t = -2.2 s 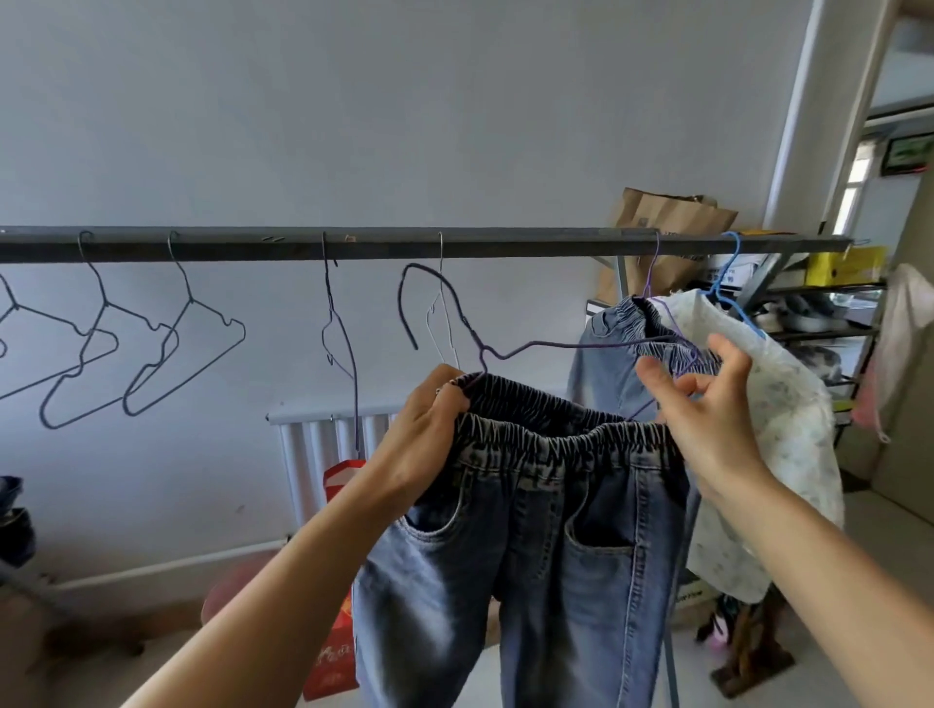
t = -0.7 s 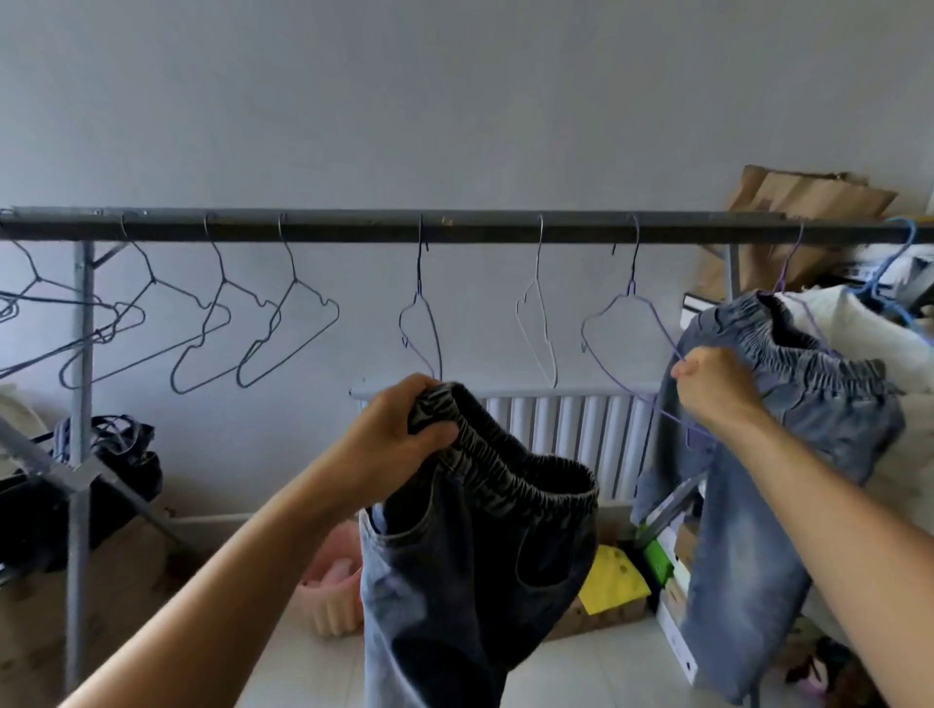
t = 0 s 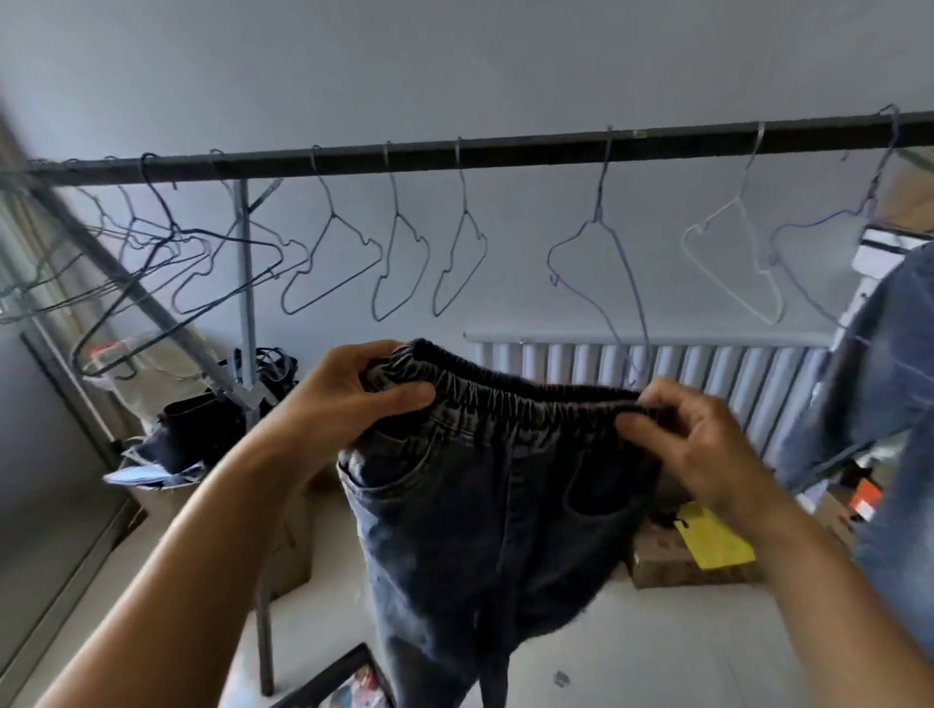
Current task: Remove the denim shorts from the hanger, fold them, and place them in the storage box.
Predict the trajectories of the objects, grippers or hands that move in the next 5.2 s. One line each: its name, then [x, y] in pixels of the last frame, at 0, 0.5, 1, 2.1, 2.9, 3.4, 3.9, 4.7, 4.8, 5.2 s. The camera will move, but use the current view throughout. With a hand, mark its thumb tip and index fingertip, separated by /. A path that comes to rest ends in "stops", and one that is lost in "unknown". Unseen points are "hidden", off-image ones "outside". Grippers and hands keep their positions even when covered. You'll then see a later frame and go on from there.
denim pants with BEHAVE patch: [496, 511] [446, 554] [446, 551] [398, 552] [402, 553] [389, 557] [397, 551] [404, 548] [403, 538] [403, 521]
left hand: [435, 400]/[433, 381] [360, 432]/[364, 427] [414, 433]/[398, 444] [409, 380]/[404, 369] [342, 528]/[353, 517] [305, 507]/[336, 463] [326, 470]/[336, 434] [312, 468]/[325, 416] [309, 463]/[327, 419] [298, 432]/[314, 417]
right hand: [607, 420]/[631, 432] [519, 431]/[531, 413] [453, 423]/[476, 419] [434, 467]/[441, 443] [483, 398]/[460, 395] [454, 478]/[445, 445] [448, 500]/[443, 446] [468, 460]/[468, 400] [468, 461]/[467, 403] [477, 423]/[474, 411]

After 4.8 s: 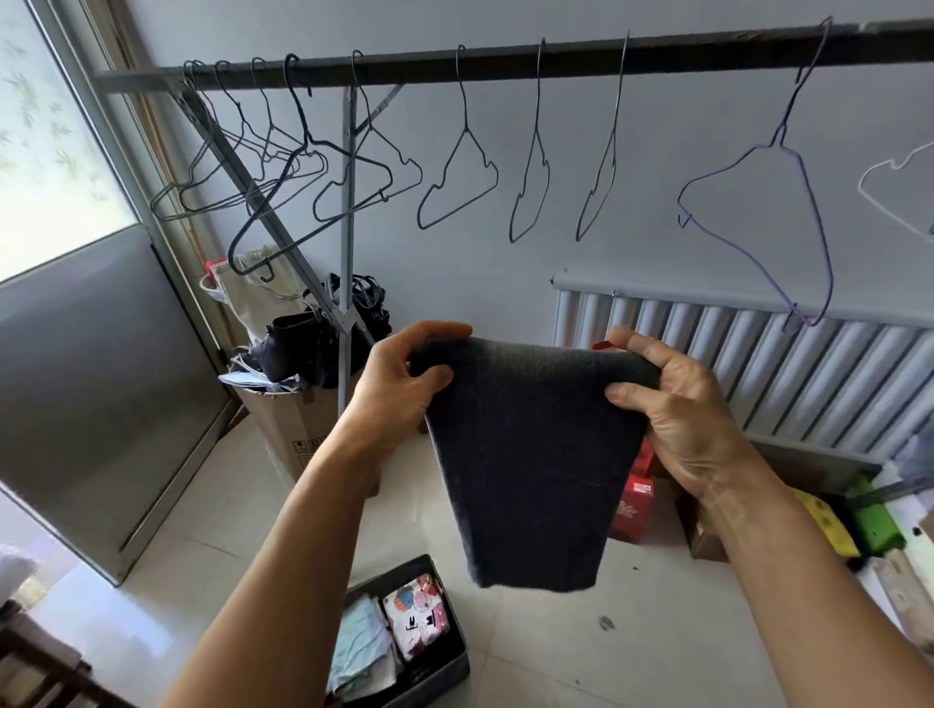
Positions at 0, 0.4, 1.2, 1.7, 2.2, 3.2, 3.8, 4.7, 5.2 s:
denim pants with BEHAVE patch: [534, 455] [537, 439] [478, 495] [518, 469] [531, 451] [531, 433] [495, 433] [495, 479] [512, 410]
left hand: [447, 372]/[473, 330] [442, 341]/[455, 328] [483, 336]/[484, 339] [521, 317]/[498, 325] [447, 389]/[457, 394] [465, 379]/[473, 382] [453, 358]/[453, 360] [461, 320]/[436, 306] [492, 419]/[482, 357]
right hand: [605, 392]/[608, 334] [625, 353]/[623, 340] [576, 377]/[571, 362] [528, 395]/[528, 390] [605, 351]/[567, 351] [556, 419]/[556, 363] [545, 388]/[601, 288] [470, 426]/[488, 418] [521, 350]/[517, 358]

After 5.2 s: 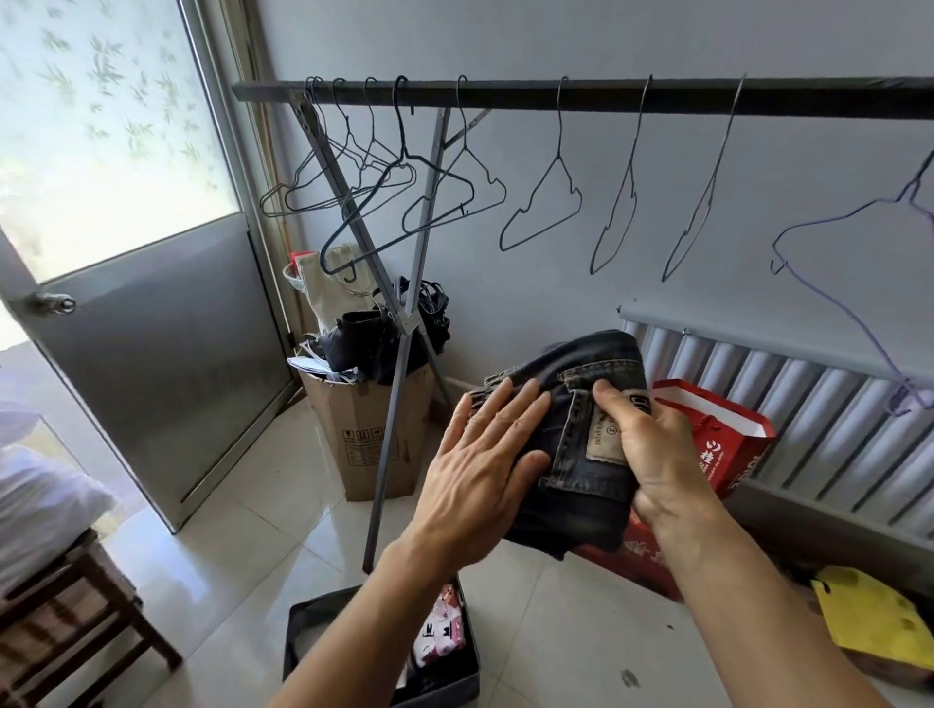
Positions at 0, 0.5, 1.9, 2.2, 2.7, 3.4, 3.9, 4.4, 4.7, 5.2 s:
denim pants with BEHAVE patch: [572, 445] [466, 416] [274, 424] [288, 448] [307, 472] [346, 549] [365, 638] [325, 644] [327, 640] [303, 571]
left hand: [552, 453]/[549, 387] [475, 478]/[444, 394] [228, 430]/[261, 427] [256, 409]/[267, 425] [274, 434]/[278, 450] [321, 545]/[320, 551] [344, 649]/[341, 650] [327, 666]/[312, 639] [331, 650]/[320, 644] [327, 569]/[331, 570]
right hand: [588, 385]/[582, 392] [494, 356]/[489, 370] [291, 396]/[299, 414] [290, 426]/[308, 426] [310, 439]/[315, 438] [354, 538]/[356, 539] [376, 629]/[377, 622] [339, 644]/[342, 633] [342, 637]/[353, 629] [343, 550]/[339, 553]

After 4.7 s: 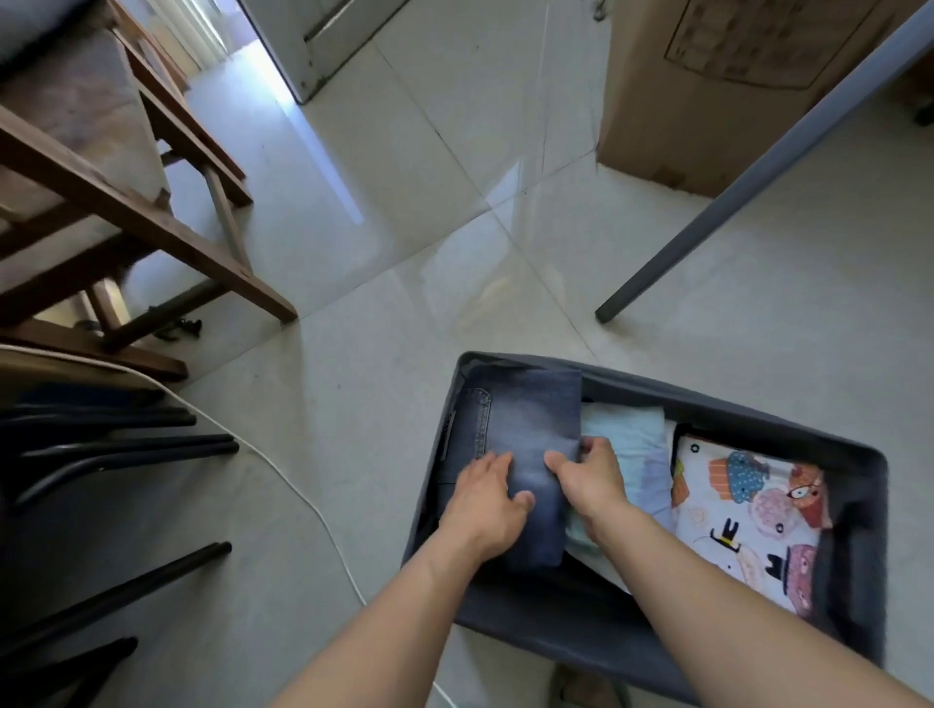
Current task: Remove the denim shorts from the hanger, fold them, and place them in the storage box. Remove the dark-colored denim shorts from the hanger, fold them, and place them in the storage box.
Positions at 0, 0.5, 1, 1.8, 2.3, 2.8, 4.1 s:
denim pants with BEHAVE patch: [518, 445] [603, 459] hidden hidden hidden hidden hidden
left hand: [527, 488]/[503, 446] [785, 562]/[744, 515] unknown
right hand: [548, 454]/[570, 444] [905, 472]/[851, 470] unknown

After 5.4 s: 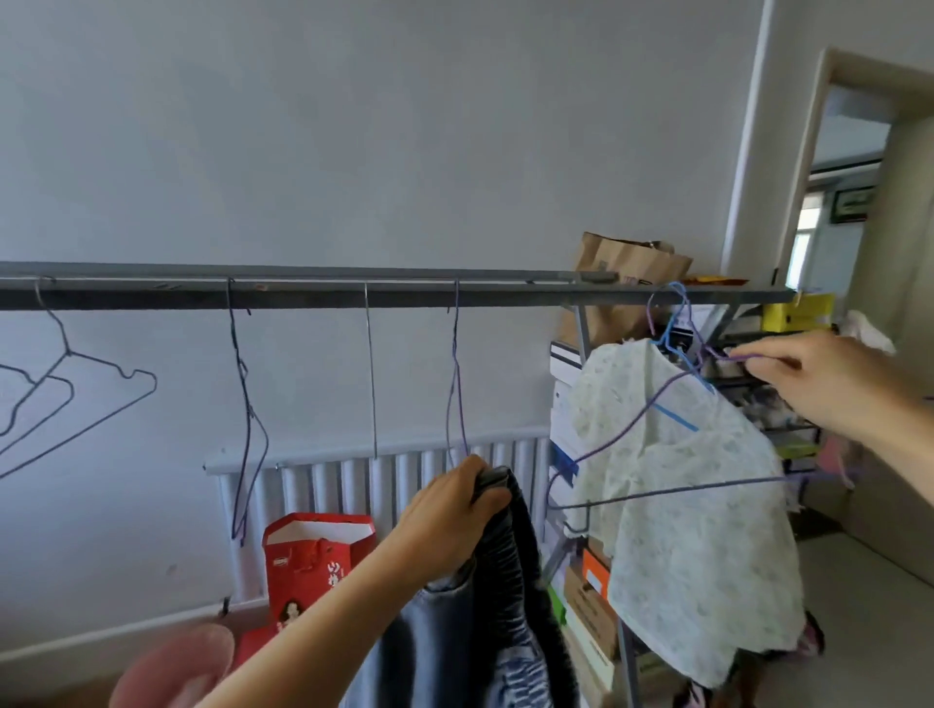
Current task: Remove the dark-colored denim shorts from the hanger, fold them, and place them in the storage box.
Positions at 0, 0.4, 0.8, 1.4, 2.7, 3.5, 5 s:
denim pants with cartoon figures: [474, 613] [437, 583] [405, 597] outside outside outside outside
purple wire hanger: [693, 431] [557, 355] [541, 405] [471, 441] hidden hidden hidden
left hand: [503, 482]/[485, 490] [451, 449]/[440, 461] [395, 440]/[381, 458] [83, 516]/[100, 542] outside outside outside
right hand: [747, 353]/[722, 357] [566, 318]/[565, 318] [544, 368]/[550, 361] outside/[283, 675] outside outside outside

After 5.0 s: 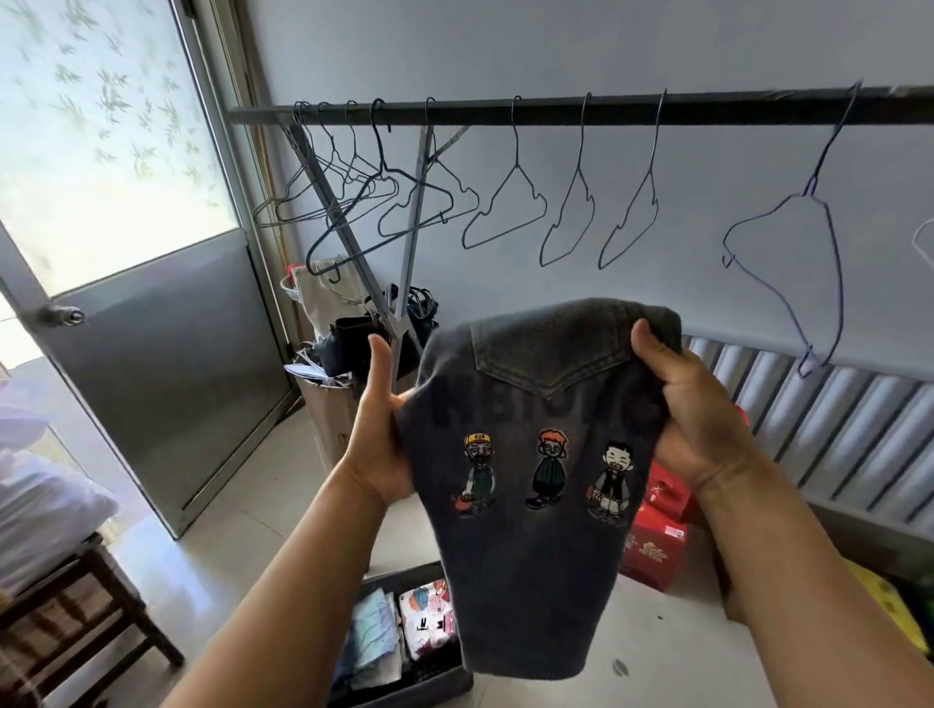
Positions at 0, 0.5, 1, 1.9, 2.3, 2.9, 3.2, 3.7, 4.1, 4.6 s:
denim pants with cartoon figures: [537, 474] [542, 473] [541, 490] [534, 464] [529, 477] [510, 502] [508, 518] [532, 473] [531, 448] [539, 453]
left hand: [390, 333]/[492, 361] [463, 366]/[488, 361] [486, 374]/[471, 339] [464, 402]/[456, 352] [469, 381]/[458, 371] [516, 367]/[501, 366] [513, 350]/[484, 356] [485, 352]/[446, 324] [467, 447]/[482, 449] [486, 446]/[483, 433]
right hand: [630, 326]/[592, 331] [593, 437]/[570, 393] [607, 348]/[624, 343] [614, 378]/[603, 353] [622, 361]/[615, 351] [581, 380]/[584, 375] [490, 459]/[494, 409] [562, 390]/[543, 401] [592, 368]/[567, 366] [621, 351]/[571, 362]

